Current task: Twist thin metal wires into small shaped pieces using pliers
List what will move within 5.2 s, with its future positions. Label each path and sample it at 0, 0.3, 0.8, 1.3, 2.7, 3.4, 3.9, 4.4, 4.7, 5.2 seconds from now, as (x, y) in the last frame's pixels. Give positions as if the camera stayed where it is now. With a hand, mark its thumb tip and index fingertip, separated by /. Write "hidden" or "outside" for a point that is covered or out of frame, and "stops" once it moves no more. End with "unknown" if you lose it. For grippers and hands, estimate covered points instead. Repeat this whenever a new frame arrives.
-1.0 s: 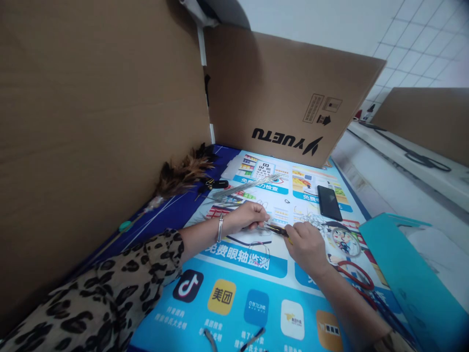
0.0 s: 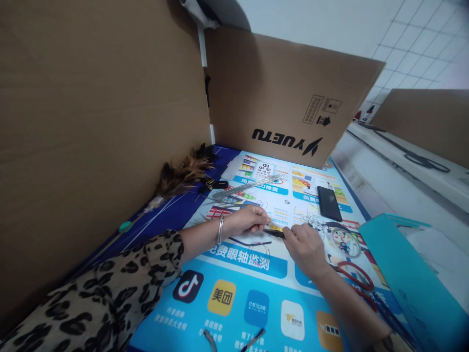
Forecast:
left hand: (272, 221)/(267, 224) (272, 221)/(267, 225) (272, 219)/(268, 223) (272, 222)/(272, 224) (264, 208)/(263, 211) (256, 198)/(256, 199) (256, 202)/(256, 205) (252, 198)/(252, 201) (254, 199)/(254, 202) (252, 202)/(253, 202)
right hand: (288, 237)/(285, 231) (288, 237)/(285, 232) (283, 239)/(285, 237) (282, 241)/(284, 240) stops

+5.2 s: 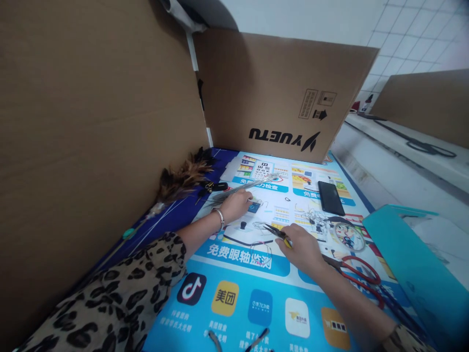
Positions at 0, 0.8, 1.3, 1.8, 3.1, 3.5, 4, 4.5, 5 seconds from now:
yellow-handled pliers: (280, 234) (282, 232) (284, 230) (284, 230) (284, 228) (286, 225) (284, 228) (282, 229) (281, 235)
thin metal wire piece: hidden hidden (266, 219) (266, 219) (269, 218) (270, 216) (268, 222) (267, 224) (268, 230)
left hand: (252, 202)/(253, 201) (257, 206)/(258, 206) (262, 226)/(262, 223) (261, 219)/(262, 221) (266, 216)/(267, 219) (269, 211)/(272, 213) (269, 214)/(268, 219) (269, 216)/(268, 221) (268, 227)/(273, 229)
right hand: (280, 239)/(283, 234) (281, 238)/(283, 232) (282, 236)/(284, 231) (282, 237)/(284, 231) (285, 235)/(287, 228) (288, 232)/(291, 225) (292, 233)/(288, 226) (292, 232)/(287, 229) (284, 240)/(286, 237)

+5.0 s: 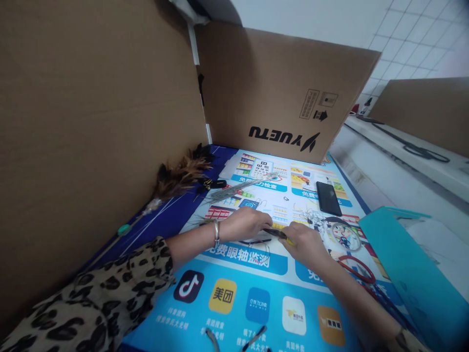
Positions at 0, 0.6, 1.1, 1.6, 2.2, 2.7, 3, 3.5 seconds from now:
left hand: (267, 226)/(272, 228) (267, 215)/(267, 221) (267, 214)/(264, 218) (268, 220)/(266, 224) (269, 223)/(266, 227) (270, 222)/(265, 227) (266, 227)/(267, 227) (268, 237)/(266, 233)

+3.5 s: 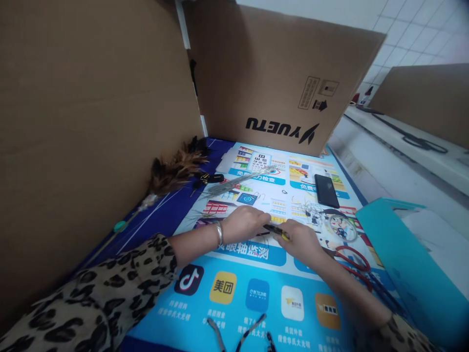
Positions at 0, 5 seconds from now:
yellow-handled pliers: (278, 231) (282, 216)
left hand: (266, 230)/(265, 226) (245, 198)/(244, 197)
right hand: (278, 236)/(280, 234) (253, 189)/(248, 190)

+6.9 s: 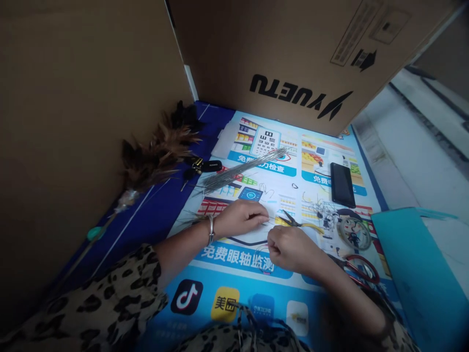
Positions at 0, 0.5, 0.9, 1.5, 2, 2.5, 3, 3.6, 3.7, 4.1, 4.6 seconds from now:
thin metal wire piece: hidden (275, 219) (261, 194) (262, 194) (264, 195) (269, 204) (269, 204) (270, 205) (270, 205) (269, 206) (270, 201)
left hand: (267, 219)/(269, 221) (270, 217)/(268, 222) (256, 194)/(256, 198) (255, 191)/(256, 196) (257, 192)/(257, 197) (264, 205)/(267, 204) (265, 208)/(267, 206) (265, 211)/(267, 208) (265, 211)/(268, 208) (267, 211)/(269, 207) (264, 203)/(267, 198)
right hand: (277, 246)/(276, 248) (284, 221)/(283, 223) (293, 209)/(288, 210) (274, 198)/(273, 201) (281, 200)/(279, 200) (280, 206)/(274, 202) (276, 208)/(272, 202) (280, 209)/(273, 202) (279, 208)/(274, 201) (278, 210)/(271, 204) (283, 206)/(275, 201)

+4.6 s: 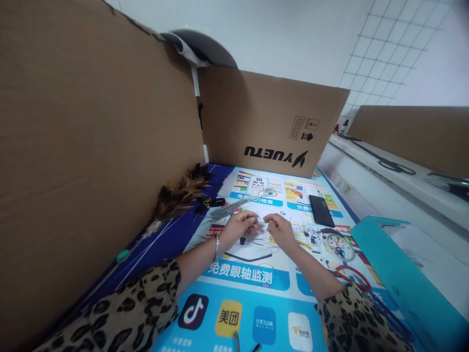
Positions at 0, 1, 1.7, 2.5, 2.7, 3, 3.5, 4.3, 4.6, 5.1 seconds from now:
yellow-handled pliers: hidden hidden hidden (288, 242) (288, 243) (285, 241) (286, 234) (276, 229) stops
left hand: (256, 218)/(259, 217) (261, 225)/(262, 228) (261, 225)/(260, 231) (259, 224)/(259, 228) (259, 222)/(260, 227) (259, 221)/(260, 226) (260, 222)/(261, 226) (257, 218)/(258, 223) (259, 220)/(258, 226) (259, 223)/(260, 229)
right hand: (272, 222)/(265, 219) (268, 221)/(265, 217) (268, 221)/(266, 218) (292, 253)/(291, 234) (294, 263)/(293, 244) (295, 253)/(291, 242) (290, 245)/(288, 239) (275, 234)/(275, 228) (275, 238)/(276, 231) (275, 237)/(276, 232)

